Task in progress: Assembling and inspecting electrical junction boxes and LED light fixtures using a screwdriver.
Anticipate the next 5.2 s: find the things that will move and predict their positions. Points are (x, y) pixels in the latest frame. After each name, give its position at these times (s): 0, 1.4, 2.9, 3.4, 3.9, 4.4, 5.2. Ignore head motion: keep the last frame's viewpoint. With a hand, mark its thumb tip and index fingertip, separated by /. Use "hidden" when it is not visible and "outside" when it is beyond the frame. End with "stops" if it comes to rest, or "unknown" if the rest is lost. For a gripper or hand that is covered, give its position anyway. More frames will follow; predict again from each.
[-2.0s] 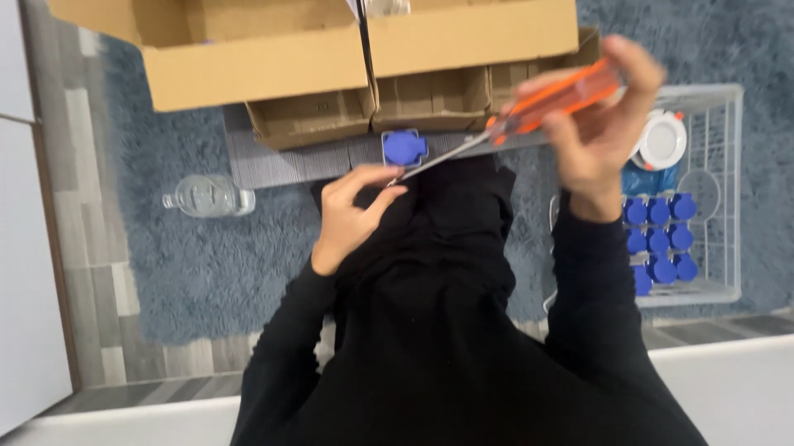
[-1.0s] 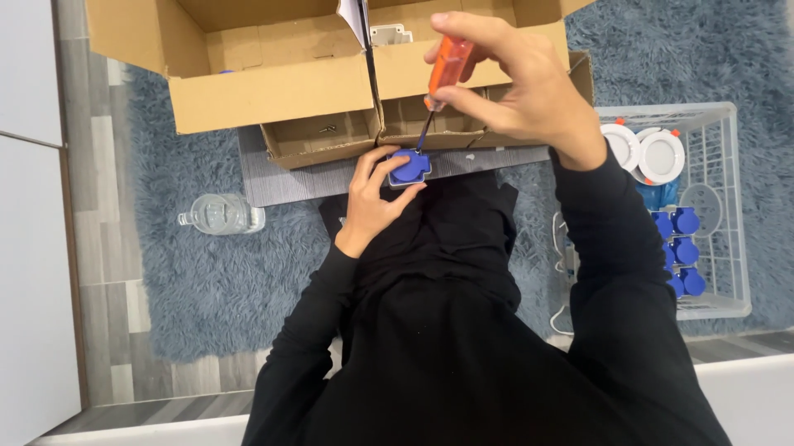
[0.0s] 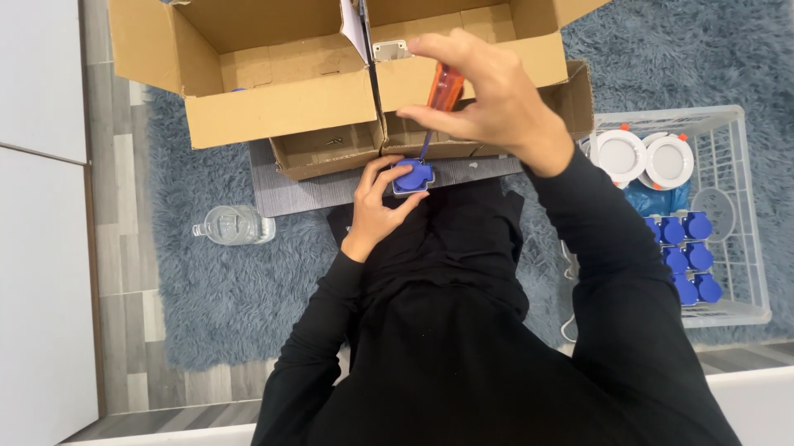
orange-handled screwdriver: (440, 99) (431, 108) (430, 115) (429, 115) (435, 118) (384, 107) (390, 105)
right hand: (404, 107)/(414, 43) (426, 130)/(397, 72) (438, 134)/(398, 78) (437, 131)/(397, 73) (424, 139)/(421, 79) (385, 118)/(391, 77) (388, 115)/(383, 67)

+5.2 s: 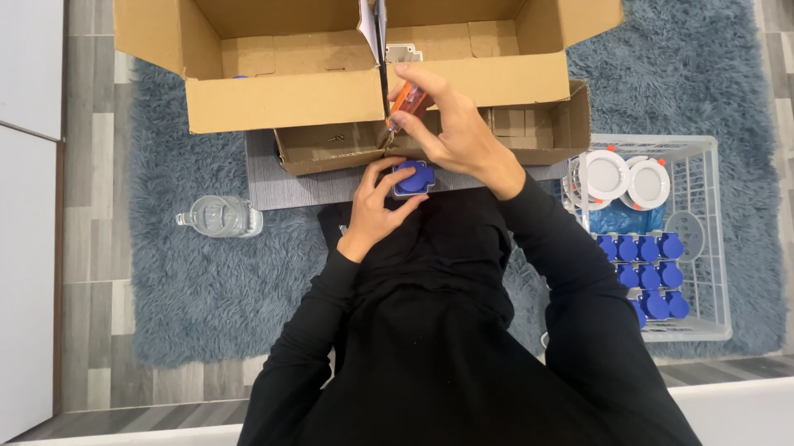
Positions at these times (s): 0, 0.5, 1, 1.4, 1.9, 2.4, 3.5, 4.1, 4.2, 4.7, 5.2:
orange-handled screwdriver: (402, 107) (393, 116) (408, 133) (408, 133) (464, 127) (479, 133) (530, 144) (502, 153) (491, 156) (473, 155) (460, 157)
small metal screw: hidden hidden hidden hidden (340, 132) (346, 143) (385, 191) (428, 190) (426, 189) hidden hidden
left hand: (423, 197)/(412, 170) (423, 196)/(413, 169) (329, 168)/(329, 160) (330, 164)/(332, 157) (352, 151)/(330, 129) (348, 147)/(347, 133) (399, 200)/(395, 172) (426, 204)/(421, 181) (424, 200)/(418, 181) stops
right hand: (397, 116)/(400, 68) (388, 129)/(386, 83) (411, 143)/(425, 120) (411, 142)/(418, 122) (490, 129)/(528, 110) (516, 130)/(550, 111) (554, 141)/(619, 98) (506, 159)/(546, 113) (499, 167)/(526, 113) (433, 162)/(468, 104) (449, 167)/(446, 121)

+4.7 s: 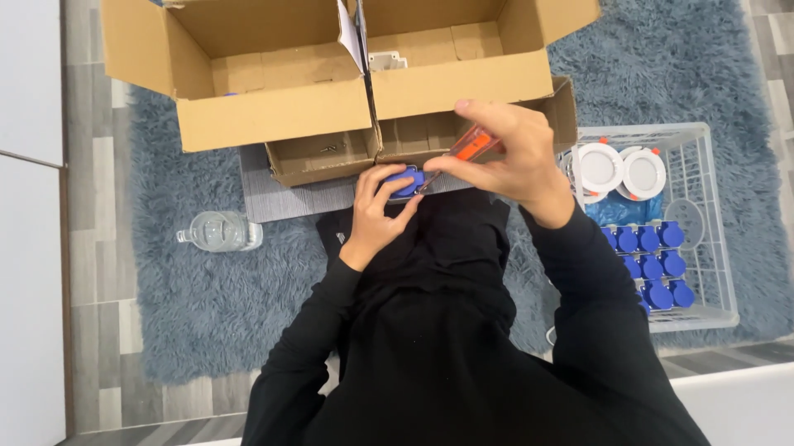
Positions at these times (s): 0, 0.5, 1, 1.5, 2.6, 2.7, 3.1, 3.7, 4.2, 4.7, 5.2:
orange-handled screwdriver: (462, 151) (447, 153) (444, 153) (448, 154) (441, 167) (433, 166) (436, 167) (431, 165) (437, 156) (408, 141) (386, 148)
right hand: (423, 160)/(453, 100) (437, 164)/(431, 119) (440, 165)/(420, 105) (407, 155)/(424, 106) (452, 168)/(407, 122) (439, 170)/(412, 128) (404, 174)/(406, 128) (411, 178)/(406, 135) (425, 171)/(421, 121) (408, 152)/(430, 120) (381, 156)/(387, 140)

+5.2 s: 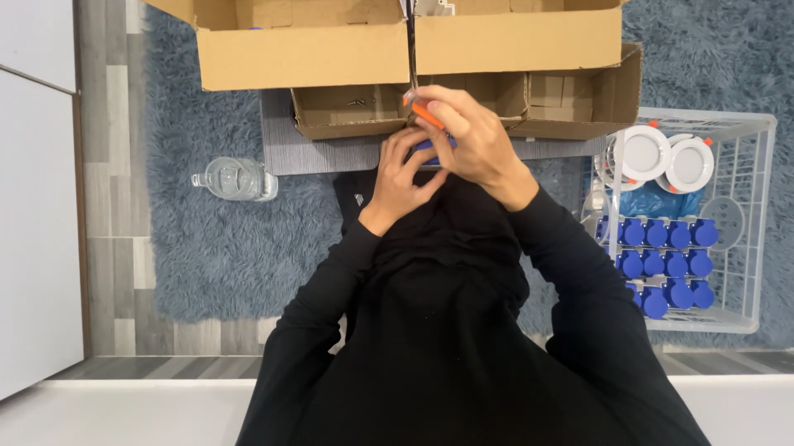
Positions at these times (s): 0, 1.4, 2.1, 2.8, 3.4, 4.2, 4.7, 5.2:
orange-handled screwdriver: (422, 111) (525, 156) (547, 157) (550, 159) (547, 162) (494, 178) (396, 152) (400, 139)
small metal screw: hidden (388, 147) (408, 139) (415, 149) (415, 154) (415, 186) (416, 207) hidden
left hand: (452, 166)/(442, 148) (386, 155)/(387, 140) (372, 88)/(377, 82) (409, 150)/(412, 148) (408, 152)/(418, 143) (468, 206)/(476, 172) (404, 176)/(374, 116) (403, 155)/(387, 105)
right hand: (415, 120)/(425, 102) (558, 161)/(599, 143) (585, 164)/(623, 147) (591, 167)/(630, 148) (588, 167)/(628, 148) (484, 188)/(529, 146) (458, 191)/(475, 154) (437, 188)/(449, 162)

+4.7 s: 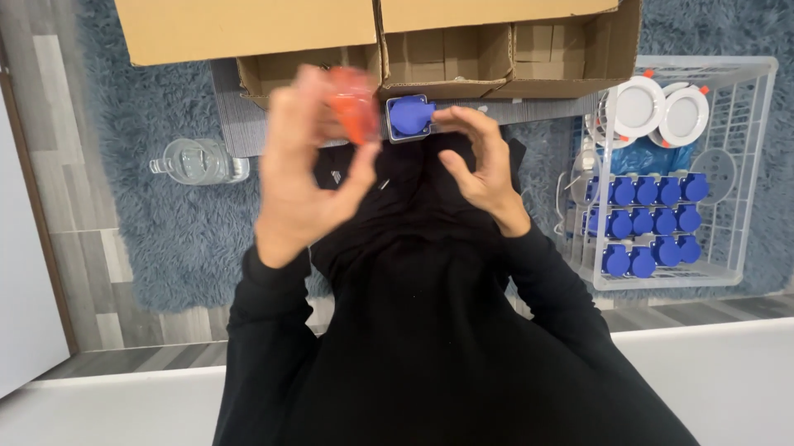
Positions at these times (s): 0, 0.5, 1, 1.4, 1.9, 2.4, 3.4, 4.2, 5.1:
orange-handled screwdriver: (356, 118) (358, 101) (395, 111) (396, 114) (395, 109) (406, 105) (410, 111) (406, 123) (396, 115)
left hand: (370, 145)/(319, 73) (366, 120)/(333, 58) (380, 108)/(413, 55) (389, 103)/(425, 51) (386, 108)/(419, 50) (419, 136)/(425, 53) (439, 152)/(436, 61) (432, 146)/(427, 95) (388, 110)/(409, 83)
right hand: (438, 154)/(455, 108) (415, 148)/(426, 118) (412, 136)/(428, 112) (411, 133)/(427, 111) (410, 133)/(425, 112) (409, 134)/(425, 112) (411, 134)/(423, 111) (415, 144)/(425, 123) (411, 142)/(422, 122)

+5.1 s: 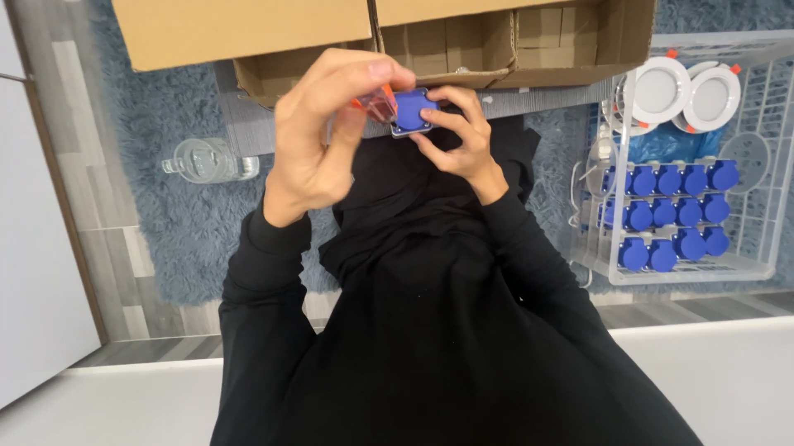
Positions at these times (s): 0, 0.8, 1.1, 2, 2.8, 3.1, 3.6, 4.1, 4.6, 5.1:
orange-handled screwdriver: (378, 104) (174, 112) (256, 87) (217, 213) (309, 199) (305, 192) (272, 178) (215, 123) (267, 85) (327, 57)
junction box with blue cap: (413, 111) (405, 107) (405, 108) (404, 98) (404, 98) (404, 98) (404, 98) (394, 111) (395, 121) (400, 121)
small metal screw: hidden hidden hidden (414, 149) (448, 153) (448, 151) (429, 147) (351, 129) (367, 121) hidden
left hand: (371, 100)/(387, 71) (192, 103)/(12, 118) (261, 87)/(195, 70) (232, 220)/(64, 236) (322, 196)/(202, 184) (314, 189)/(193, 175) (281, 174)/(121, 164) (236, 117)/(70, 138) (298, 83)/(160, 65) (357, 76)/(264, 2)
right hand: (414, 133)/(423, 112) (409, 129)/(417, 112) (407, 126)/(412, 109) (435, 149)/(436, 111) (458, 154)/(456, 145) (458, 152)/(458, 145) (434, 163)/(439, 124) (385, 137)/(384, 127) (381, 145)/(385, 138) (391, 141)/(398, 143)

